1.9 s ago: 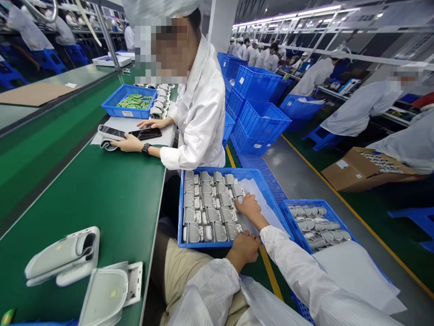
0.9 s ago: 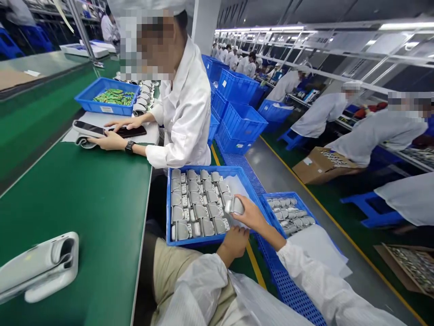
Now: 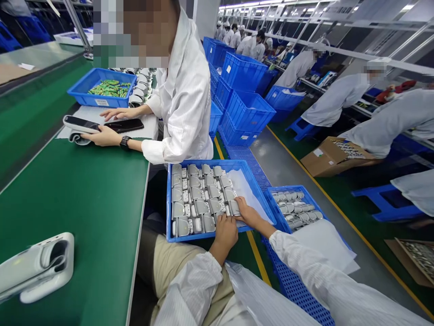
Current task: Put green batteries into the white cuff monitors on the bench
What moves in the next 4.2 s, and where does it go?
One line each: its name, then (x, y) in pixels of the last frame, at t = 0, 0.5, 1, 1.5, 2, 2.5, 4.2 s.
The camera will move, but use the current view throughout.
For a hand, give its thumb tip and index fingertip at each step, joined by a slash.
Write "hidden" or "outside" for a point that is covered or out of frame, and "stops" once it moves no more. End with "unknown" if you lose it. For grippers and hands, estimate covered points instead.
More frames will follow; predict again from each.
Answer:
left hand: (236, 227)/(234, 221) (240, 226)/(234, 222) (237, 226)/(233, 226) (235, 226)/(233, 226) (235, 227)/(233, 226) (244, 228)/(234, 217) (233, 235)/(233, 234)
right hand: (233, 215)/(232, 200) (236, 219)/(236, 202) (214, 172)/(222, 171) (219, 171)/(226, 172) (218, 172)/(226, 171) (224, 192)/(230, 189) (227, 192)/(233, 190)

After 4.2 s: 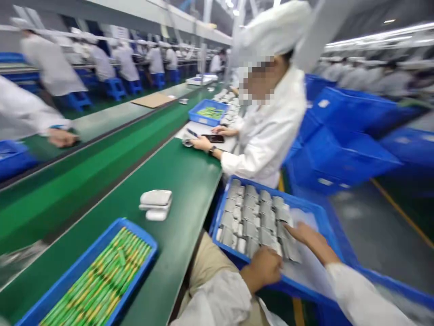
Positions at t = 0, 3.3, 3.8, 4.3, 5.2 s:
white wrist cuff monitor: (290, 246) hidden hidden (289, 232) (289, 232)
white wrist cuff monitor: (156, 204) (159, 216) (241, 246) (311, 272) (292, 258)
right hand: (283, 224)/(293, 227) (158, 223)/(163, 203) unknown

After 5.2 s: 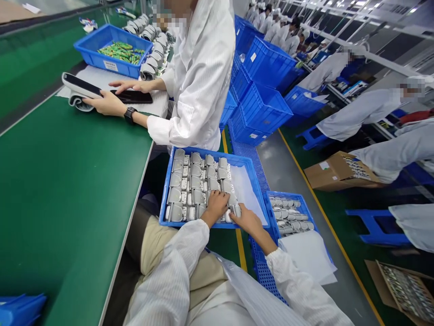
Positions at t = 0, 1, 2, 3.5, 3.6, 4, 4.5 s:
left hand: (228, 206)/(229, 199) (225, 203)/(228, 196) (227, 200)/(233, 197) (206, 243)/(209, 242) (207, 243)/(209, 241) (206, 243)/(208, 240) (204, 233)/(201, 232)
right hand: (232, 213)/(238, 208) (228, 212)/(239, 211) (228, 201)/(238, 203) (221, 172)/(225, 175) (220, 172)/(225, 173) (221, 171)/(229, 168) (219, 165)/(226, 162)

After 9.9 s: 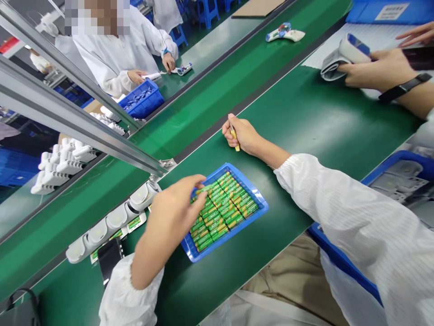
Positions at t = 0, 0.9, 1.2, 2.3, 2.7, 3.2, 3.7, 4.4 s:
small yellow screwdriver: (234, 137) (233, 137) (233, 138) (232, 137) (232, 137) (233, 138) (233, 137) (215, 125)
left hand: (200, 194)/(204, 181) (174, 205)/(183, 196) (176, 207)/(181, 198) (196, 196)/(192, 198) (198, 194)/(190, 187) (206, 192)/(209, 186) (227, 210)/(225, 211) (228, 218)/(233, 206)
right hand: (224, 105)/(227, 127) (224, 107)/(226, 128) (224, 109)/(226, 129) (219, 112)/(224, 131) (219, 113)/(225, 133) (221, 115)/(224, 137) (220, 116)/(223, 137) (209, 128)/(219, 141)

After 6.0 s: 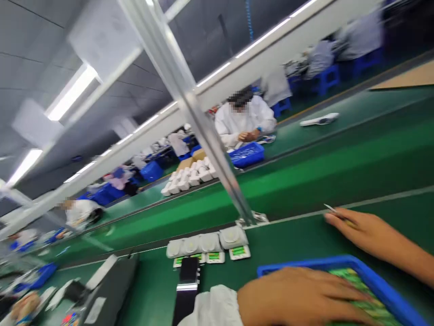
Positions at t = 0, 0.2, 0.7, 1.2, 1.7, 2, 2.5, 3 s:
small blue tray of green batteries: (342, 294) (342, 294) (360, 313) (346, 313) (337, 294) (331, 290) (332, 292) (338, 293)
small yellow screwdriver: (341, 216) (341, 212) (344, 208) (351, 220) (362, 238) (336, 256) hidden hidden
single green battery: hidden hidden hidden hidden (325, 239) (315, 258) (312, 260) (312, 257)
left hand: outside/(369, 323) outside/(379, 321) (304, 260)/(315, 260) (291, 255)/(302, 254) (303, 252)/(305, 249) (297, 256)/(311, 246) (302, 258)/(320, 248) (310, 253)/(316, 245)
right hand: (325, 219)/(331, 225) (326, 210)/(342, 222) (332, 207)/(338, 218) (332, 234)/(330, 229) (329, 243)/(331, 242) (321, 261)/(322, 261) (322, 260)/(322, 256) (317, 252)/(323, 254)

